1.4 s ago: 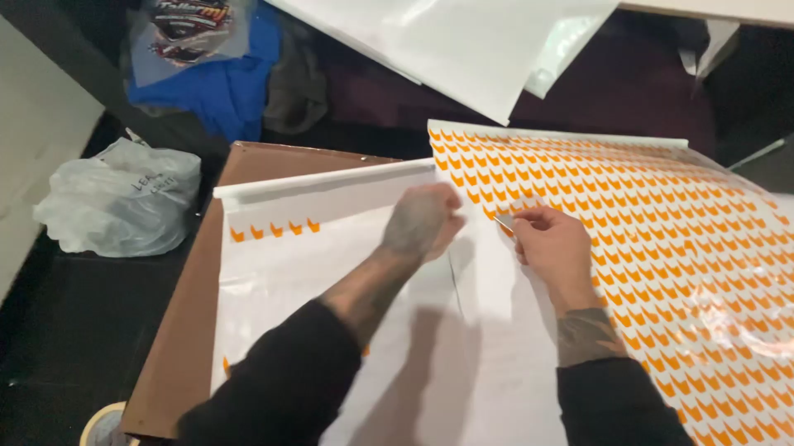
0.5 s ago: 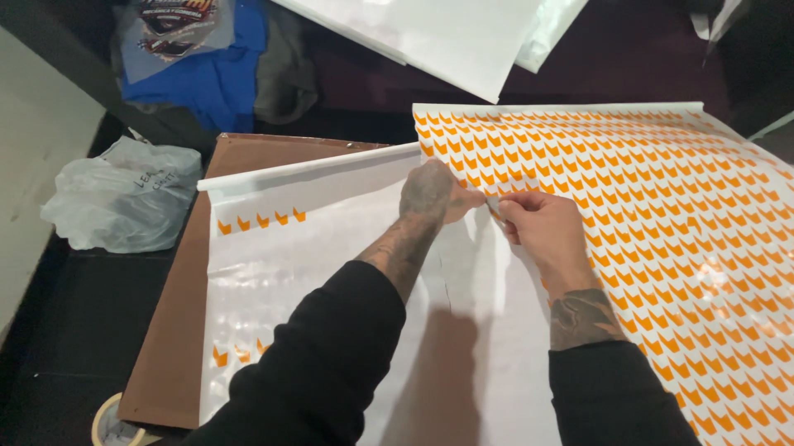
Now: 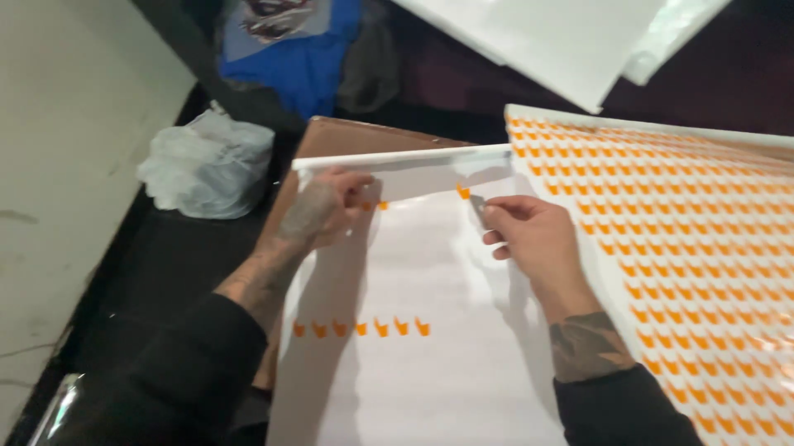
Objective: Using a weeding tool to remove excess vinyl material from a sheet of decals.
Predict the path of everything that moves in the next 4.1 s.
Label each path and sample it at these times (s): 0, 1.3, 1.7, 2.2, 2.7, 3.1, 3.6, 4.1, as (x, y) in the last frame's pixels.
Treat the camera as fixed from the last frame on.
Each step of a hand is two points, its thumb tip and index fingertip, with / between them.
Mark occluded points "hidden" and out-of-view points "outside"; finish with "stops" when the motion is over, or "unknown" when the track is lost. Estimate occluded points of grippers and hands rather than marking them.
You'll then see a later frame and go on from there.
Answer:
small metal utility blade: (478, 206) (425, 224) (426, 223) (425, 223) (426, 223) (579, 201) (565, 223) (562, 226)
orange vinyl decal: (463, 191) (406, 209) (406, 208) (403, 209) (408, 209) (403, 204) (396, 196) (396, 196)
left hand: (359, 203)/(369, 182) (398, 209)/(372, 167) (397, 209)/(374, 166) (396, 209)/(373, 165) (413, 209)/(375, 165) (421, 217)/(402, 175) (548, 219)/(515, 195) (549, 220)/(513, 203)
right hand: (489, 210)/(486, 208) (434, 217)/(433, 220) (435, 217)/(433, 218) (434, 216)/(432, 217) (434, 215)/(432, 218) (585, 202)/(587, 200) (577, 222)/(574, 223) (572, 223)/(570, 226)

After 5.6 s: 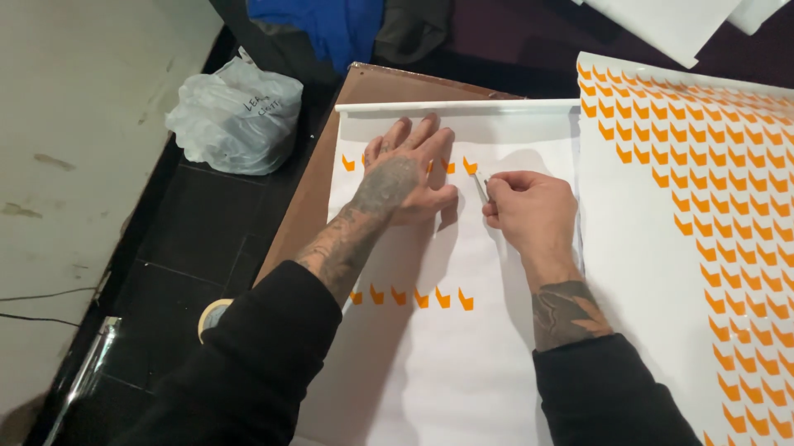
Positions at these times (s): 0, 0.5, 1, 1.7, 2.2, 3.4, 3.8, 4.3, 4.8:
small metal utility blade: (481, 187) (478, 190) (481, 188) (497, 193) (671, 222) (641, 221) (653, 215) (514, 188) (494, 187)
orange vinyl decal: hidden hidden hidden hidden hidden (636, 231) (636, 193) (499, 171) (480, 170)
left hand: (447, 197)/(448, 134) (448, 164)/(440, 137) (450, 164)/(441, 135) (465, 170)/(444, 139) (457, 164)/(440, 130) (615, 216)/(586, 199) (603, 180)/(575, 170) (441, 169)/(449, 132) (445, 173)/(452, 138)
right hand: (493, 181)/(491, 182) (490, 183)/(486, 187) (493, 180)/(491, 182) (511, 189)/(506, 193) (680, 228)/(676, 225) (656, 220)/(652, 217) (667, 219)/(658, 215) (523, 191)/(521, 187) (506, 181)/(504, 181)

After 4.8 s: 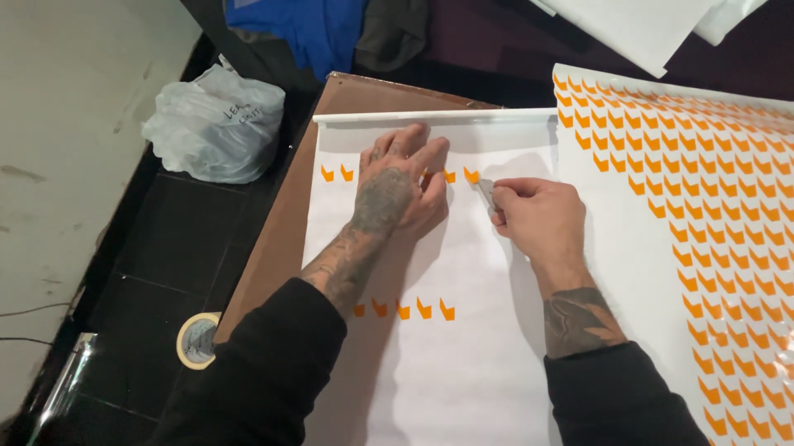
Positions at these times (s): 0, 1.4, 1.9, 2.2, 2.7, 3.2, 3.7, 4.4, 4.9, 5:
small metal utility blade: (486, 193) (487, 194) (483, 196) (602, 204) (615, 187) (607, 195) (603, 193) (500, 196) (497, 201) (495, 203)
orange vinyl decal: hidden hidden hidden hidden (612, 200) (612, 200) (604, 188) (489, 177) (482, 182) (481, 184)
left hand: (436, 180)/(443, 144) (450, 177)/(442, 143) (466, 177)/(439, 139) (465, 178)/(439, 144) (593, 184)/(574, 170) (575, 184)/(555, 181) (593, 178)/(555, 174) (439, 157)/(440, 144) (453, 172)/(439, 145) (451, 175)/(438, 149)
right hand: (498, 188)/(496, 188) (499, 191)/(494, 193) (496, 190)/(494, 195) (618, 208)/(612, 207) (630, 190)/(627, 187) (621, 194)/(614, 193) (618, 192)/(611, 190) (507, 198)/(504, 193) stops

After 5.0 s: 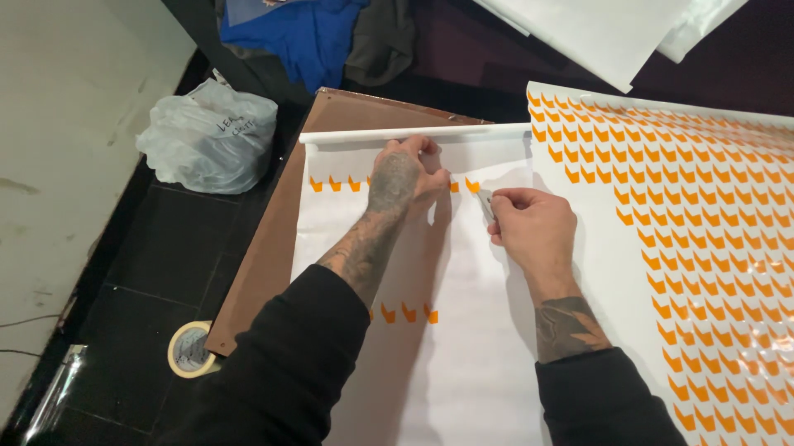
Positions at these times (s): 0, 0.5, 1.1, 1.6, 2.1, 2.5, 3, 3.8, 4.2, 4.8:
small metal utility blade: (486, 204) (484, 205) (504, 207) (617, 205) (604, 214) (603, 215) (620, 204) (491, 257) (479, 251) (476, 246)
orange vinyl decal: (473, 186) (471, 186) (469, 190) (481, 132) stops
orange vinyl decal: hidden hidden hidden (607, 210) (607, 210) (608, 217) (612, 190) (476, 239) (471, 228) (465, 225)
left hand: (444, 179)/(431, 154) (457, 185)/(430, 150) (467, 187)/(427, 150) (538, 207)/(524, 184) (583, 209)/(555, 202) (583, 209)/(555, 206) (568, 174)/(542, 185) (442, 283)/(433, 219) (438, 271)/(438, 209) (432, 256)/(442, 218)
right hand: (498, 197)/(493, 197) (495, 197)/(492, 198) (517, 200)/(511, 204) (635, 212)/(633, 208) (618, 216)/(615, 215) (618, 214)/(614, 217) (629, 213)/(624, 209) (496, 268)/(495, 264) (490, 249)/(487, 248) (486, 243)/(483, 245)

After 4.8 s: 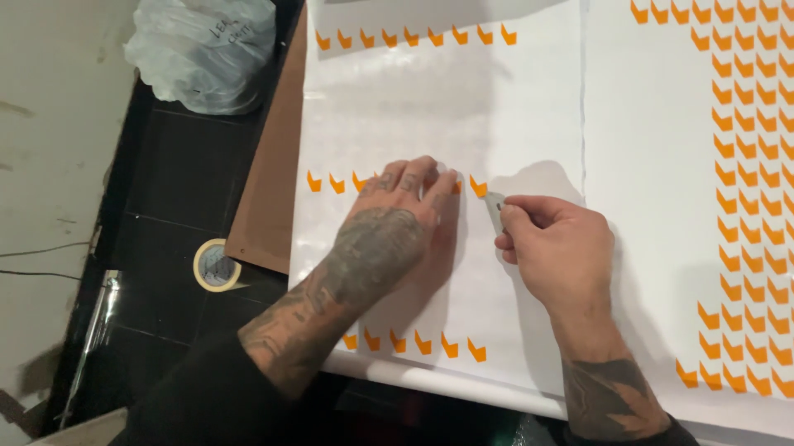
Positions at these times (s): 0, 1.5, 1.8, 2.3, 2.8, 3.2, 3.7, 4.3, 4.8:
small metal utility blade: (495, 209) (493, 203) (492, 204) (501, 199) outside (716, 248) (685, 312) (680, 318) (692, 290)
orange vinyl decal: (479, 188) (475, 178) (476, 179) (482, 176) (490, 188) (475, 172) stops
orange vinyl decal: hidden hidden hidden hidden hidden hidden (673, 312) (673, 312) (658, 266)
left hand: (434, 224)/(447, 172) (443, 220)/(454, 168) (445, 223)/(463, 169) (449, 224)/(466, 164) (439, 237)/(477, 169) (599, 244)/(595, 211) (659, 322)/(633, 295) (664, 314)/(633, 289) (660, 297)/(610, 261)
right hand: (508, 207)/(504, 207) (507, 200)/(501, 200) (504, 198)/(499, 199) (515, 197)/(509, 199) outside (730, 256)/(728, 251) (700, 317)/(697, 313) (697, 321)/(694, 314) (703, 297)/(699, 293)

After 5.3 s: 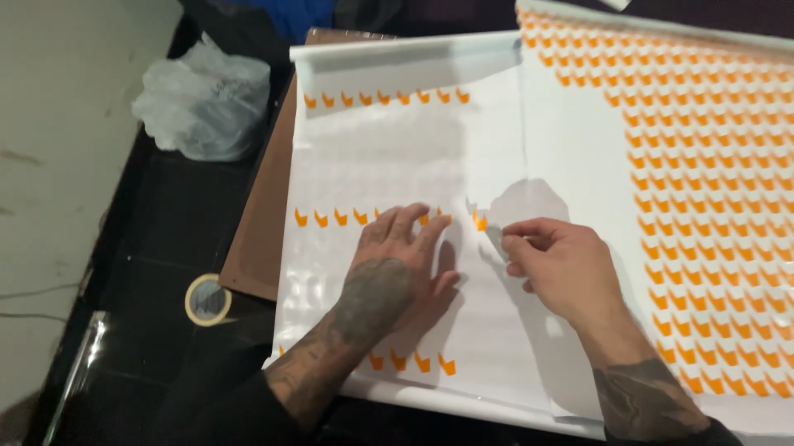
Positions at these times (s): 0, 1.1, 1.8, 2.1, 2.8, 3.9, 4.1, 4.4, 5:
small metal utility blade: (496, 238) (486, 234) (490, 236) (492, 233) (483, 229) (490, 226) (487, 221) (608, 184) (569, 316)
orange vinyl decal: (480, 222) (466, 217) (470, 218) (473, 217) (468, 221) (464, 215) (458, 212) (449, 216) (432, 224)
left hand: (450, 276)/(443, 219) (453, 287)/(435, 219) (451, 287)/(418, 209) (454, 286)/(421, 208) (448, 286)/(451, 210) (449, 288)/(452, 204) (451, 288)/(457, 210) (460, 290)/(448, 220) (426, 304)/(396, 211)
right hand: (507, 241)/(503, 238) (494, 223)/(493, 228) (498, 224)/(496, 229) (500, 222)/(498, 227) (493, 223)/(492, 228) (506, 218)/(500, 226) (504, 215)/(500, 221) (628, 185)/(611, 178) (590, 307)/(586, 303)

